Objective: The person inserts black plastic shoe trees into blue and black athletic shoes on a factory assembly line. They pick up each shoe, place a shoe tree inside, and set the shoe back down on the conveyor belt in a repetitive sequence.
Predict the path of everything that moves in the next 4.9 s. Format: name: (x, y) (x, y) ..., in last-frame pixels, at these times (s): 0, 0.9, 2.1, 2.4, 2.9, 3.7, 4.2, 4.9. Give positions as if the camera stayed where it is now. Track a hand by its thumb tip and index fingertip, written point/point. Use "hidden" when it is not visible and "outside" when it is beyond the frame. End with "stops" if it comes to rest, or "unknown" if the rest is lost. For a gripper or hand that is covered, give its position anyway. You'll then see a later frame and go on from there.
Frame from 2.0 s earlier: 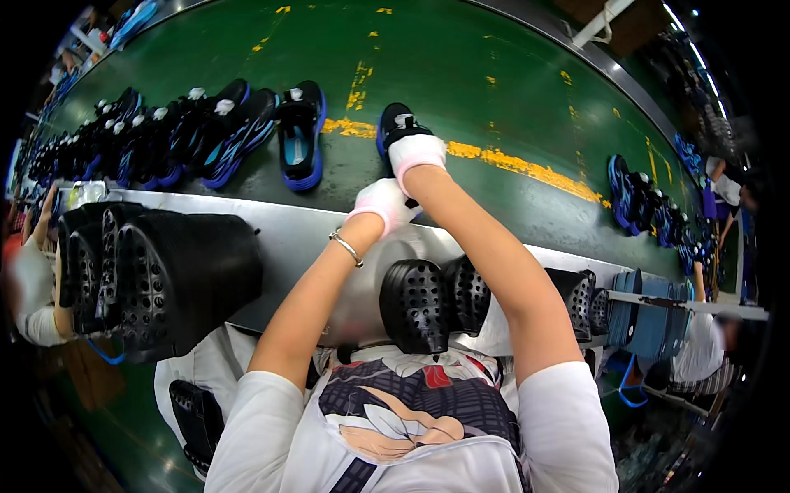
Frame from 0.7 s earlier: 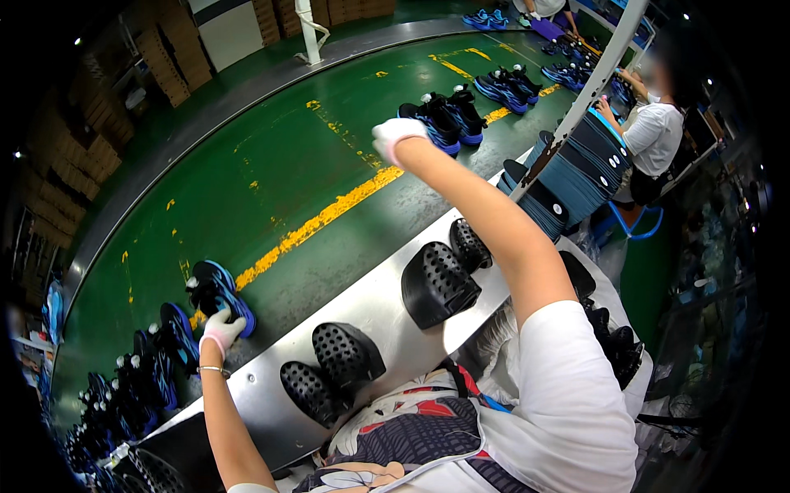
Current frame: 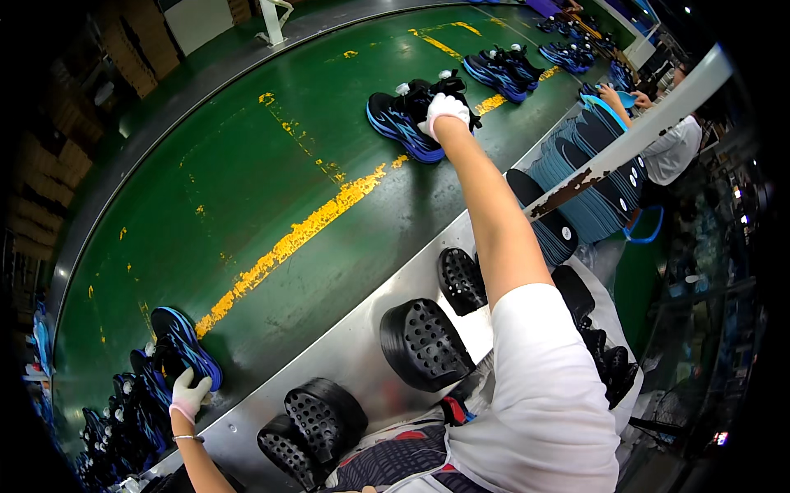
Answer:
black and blue athletic shoe: (185, 348) (185, 341) (181, 337) (174, 338) (171, 340) (166, 348) (163, 357) (161, 356)
black and blue athletic shoe: (401, 127) (289, 230) (222, 311) stops
black and blue athletic shoe: (442, 105) (336, 208) (261, 280) stops
left hand: (209, 379)/(204, 376) (215, 366)/(203, 356) (202, 349)/(200, 343) (192, 347)/(187, 338) (189, 351)/(181, 341) (184, 356)/(170, 348) stops
right hand: (421, 126)/(441, 105) (326, 215)/(321, 189) (384, 385)/(384, 379) stops

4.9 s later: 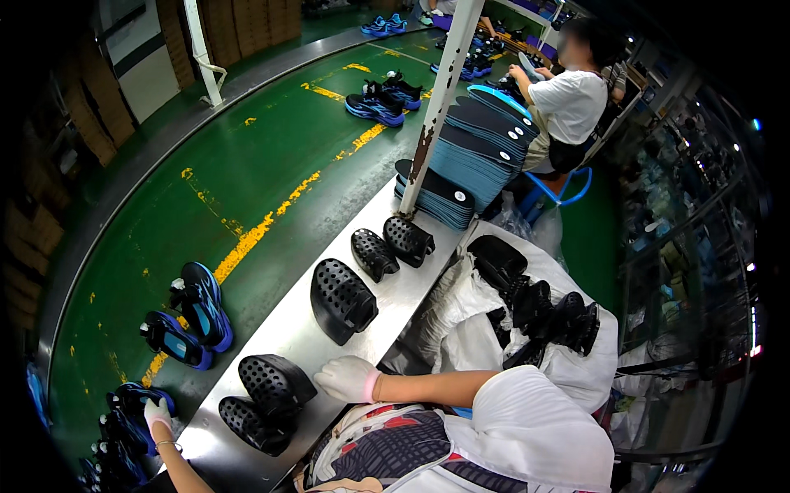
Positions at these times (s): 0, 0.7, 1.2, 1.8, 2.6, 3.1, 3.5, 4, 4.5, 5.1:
black and blue athletic shoe: (142, 401) (126, 417) stops
black and blue athletic shoe: (176, 340) (176, 340) (167, 343) (178, 357) (178, 357) (178, 357) (178, 357) (183, 347) (180, 348) (176, 353)
black perforated plastic shoe tree: (253, 424) (253, 424) (253, 424) (253, 424) (227, 436) (183, 428) (181, 390) (191, 360) (187, 352) hidden
left hand: (163, 399)/(151, 398) (161, 391)/(144, 380) (202, 356)/(196, 355) (215, 405)/(218, 394) (174, 424)/(194, 392) (153, 422)/(166, 406) (155, 395)/(174, 375) (214, 364)/(205, 352) (223, 357)/(217, 353) (220, 374)/(214, 373)
right hand: (326, 386)/(330, 382) (327, 383)/(323, 381) (328, 386)/(323, 382) (279, 436)/(263, 423) (265, 448)/(239, 433) (213, 441)/(204, 413) (204, 406)/(214, 388) (200, 363)/(208, 346) (189, 352)/(197, 341) (191, 371)/(182, 362)

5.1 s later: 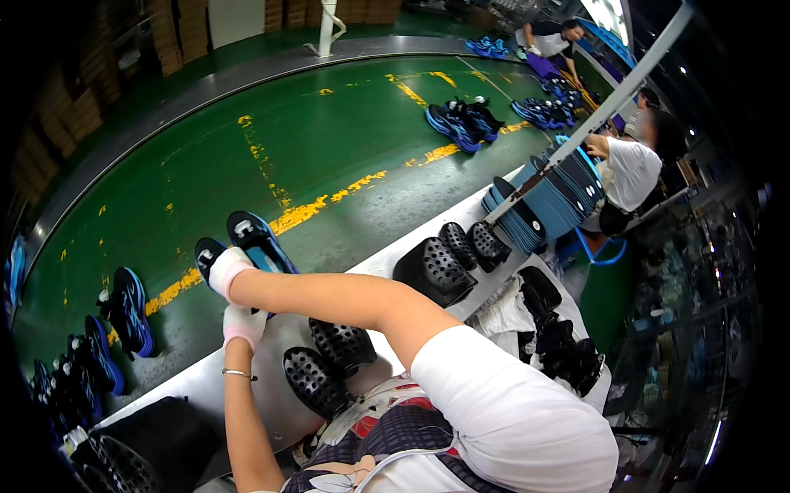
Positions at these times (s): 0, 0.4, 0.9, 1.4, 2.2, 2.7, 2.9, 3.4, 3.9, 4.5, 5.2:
black and blue athletic shoe: (220, 269) (209, 271) (212, 276) (204, 277) (175, 302) stops
black and blue athletic shoe: (260, 244) (260, 244) (260, 244) (260, 244) (260, 244) (260, 244) (260, 244) (260, 244) (223, 258) (220, 261) (208, 271)
black perforated plastic shoe tree: (343, 343) (343, 343) (343, 343) (342, 326) (345, 341) (271, 364) (248, 352) (247, 330) (236, 279) hidden hidden
left hand: (266, 305)/(257, 302) (256, 310)/(247, 304) (250, 302)/(239, 299) (218, 305)/(206, 288) (250, 321)/(244, 306) (233, 329)/(279, 301) (230, 329)/(235, 309) (232, 311)/(242, 304) (265, 290)/(257, 284) (265, 292)/(260, 297) (249, 307)/(242, 303)
right hand: (231, 292)/(222, 280) (220, 295)/(212, 288) (232, 308)/(232, 300) (335, 373)/(330, 351) (343, 374)/(344, 351) (313, 388)/(298, 355) (290, 369)/(285, 335) (276, 340)/(287, 323) (245, 268)/(263, 252) (214, 259)/(224, 265) (208, 281)/(209, 276)

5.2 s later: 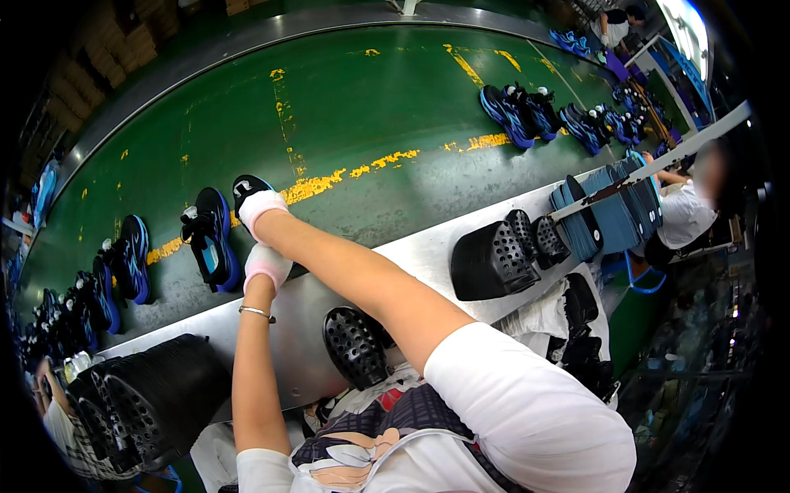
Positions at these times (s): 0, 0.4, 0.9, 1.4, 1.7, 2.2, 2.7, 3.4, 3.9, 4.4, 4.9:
black and blue athletic shoe: (255, 210) (258, 215) (252, 223) (248, 229) (249, 230) (253, 224) (255, 220) (235, 228) (226, 238) stops
black and blue athletic shoe: (506, 116) (506, 116) (498, 113) (498, 123) (498, 123) (419, 138) (335, 192) (302, 200) stops
black and blue athletic shoe: (536, 112) (536, 112) (538, 114) (526, 112) (523, 113) (469, 147) (382, 183) (338, 193) stops
black perforated plastic shoe tree: (355, 346) (355, 346) (355, 346) (355, 346) (355, 346) (355, 346) (355, 346) (354, 331) (353, 336) (296, 311) (321, 255)
left hand: (292, 253)/(284, 247) (288, 241)/(279, 246) (279, 252)/(269, 258) (272, 264)/(262, 267) (273, 262)/(264, 266) (279, 253)/(267, 258) (283, 245)/(270, 246) (258, 253)/(243, 242) (269, 273)/(279, 256) (245, 274)/(262, 263) (286, 253)/(285, 242)
right hand: (254, 220)/(255, 215) (304, 177)/(310, 172) (515, 110)/(513, 107) (524, 125)/(535, 117) (519, 122)/(523, 116) (455, 140)/(459, 137) (358, 189)/(360, 179) (374, 363)/(368, 331) (375, 370)/(371, 326) (331, 332)/(333, 292) (344, 265)/(362, 250)

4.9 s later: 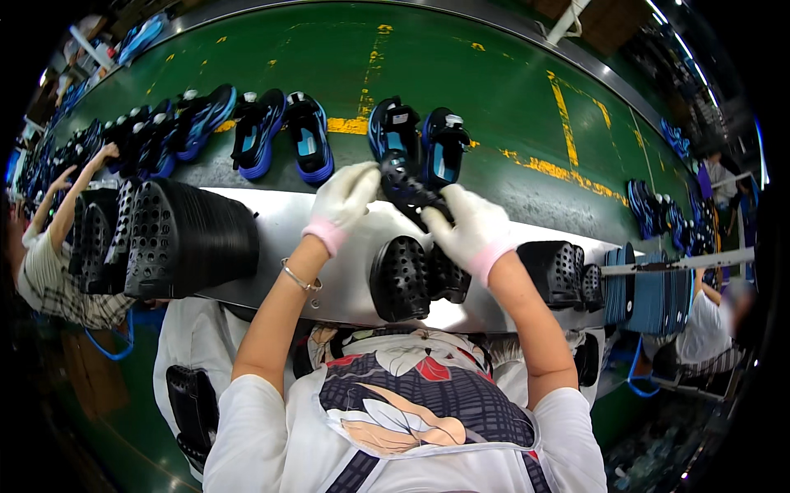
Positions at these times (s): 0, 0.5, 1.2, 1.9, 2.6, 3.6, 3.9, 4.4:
black and blue athletic shoe: (393, 133) (378, 138) (374, 135) (372, 138) (377, 143) (364, 133) stops
black and blue athletic shoe: (443, 147) (443, 147) (443, 147) (443, 147) (443, 147) (443, 147) (443, 147) (405, 145)
black perforated plastic shoe tree: (411, 191) (391, 142) hidden hidden hidden hidden hidden hidden
black perforated plastic shoe tree: (449, 274) (449, 274) (449, 274) (449, 274) (463, 267) (411, 212) (400, 192) (458, 189)
left hand: (373, 177)/(373, 169) (399, 189)/(397, 178) (402, 188)/(388, 186) (399, 189)/(390, 183) (389, 187)/(382, 155) (408, 191)/(435, 184) (404, 189)/(411, 166) (403, 199)/(402, 173)
right hand: (428, 211)/(448, 207) (403, 146)/(415, 146) (386, 152)/(386, 150) (391, 147)/(388, 145) (465, 306)/(472, 280) (440, 279)/(458, 243) (433, 245)/(456, 234) (482, 222)/(493, 222)

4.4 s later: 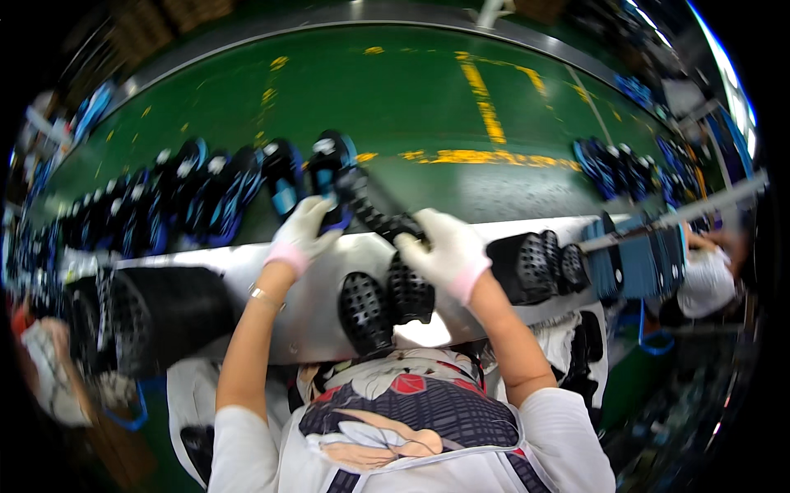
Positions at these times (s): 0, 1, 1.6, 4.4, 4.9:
black and blue athletic shoe: (331, 175) (321, 171) (315, 166) (294, 177) (295, 173)
black and blue athletic shoe: (595, 169) (595, 169) (595, 169) hidden (437, 155)
black and blue athletic shoe: (617, 170) (617, 170) (617, 170) hidden (466, 133)
left hand: (334, 229)/(329, 205) (358, 222)/(352, 211) (345, 221)/(335, 211) (324, 215)/(314, 202) (326, 211)/(318, 197)
right hand: (402, 237)/(419, 233) (322, 197)/(333, 190) (320, 196)/(315, 182) unknown

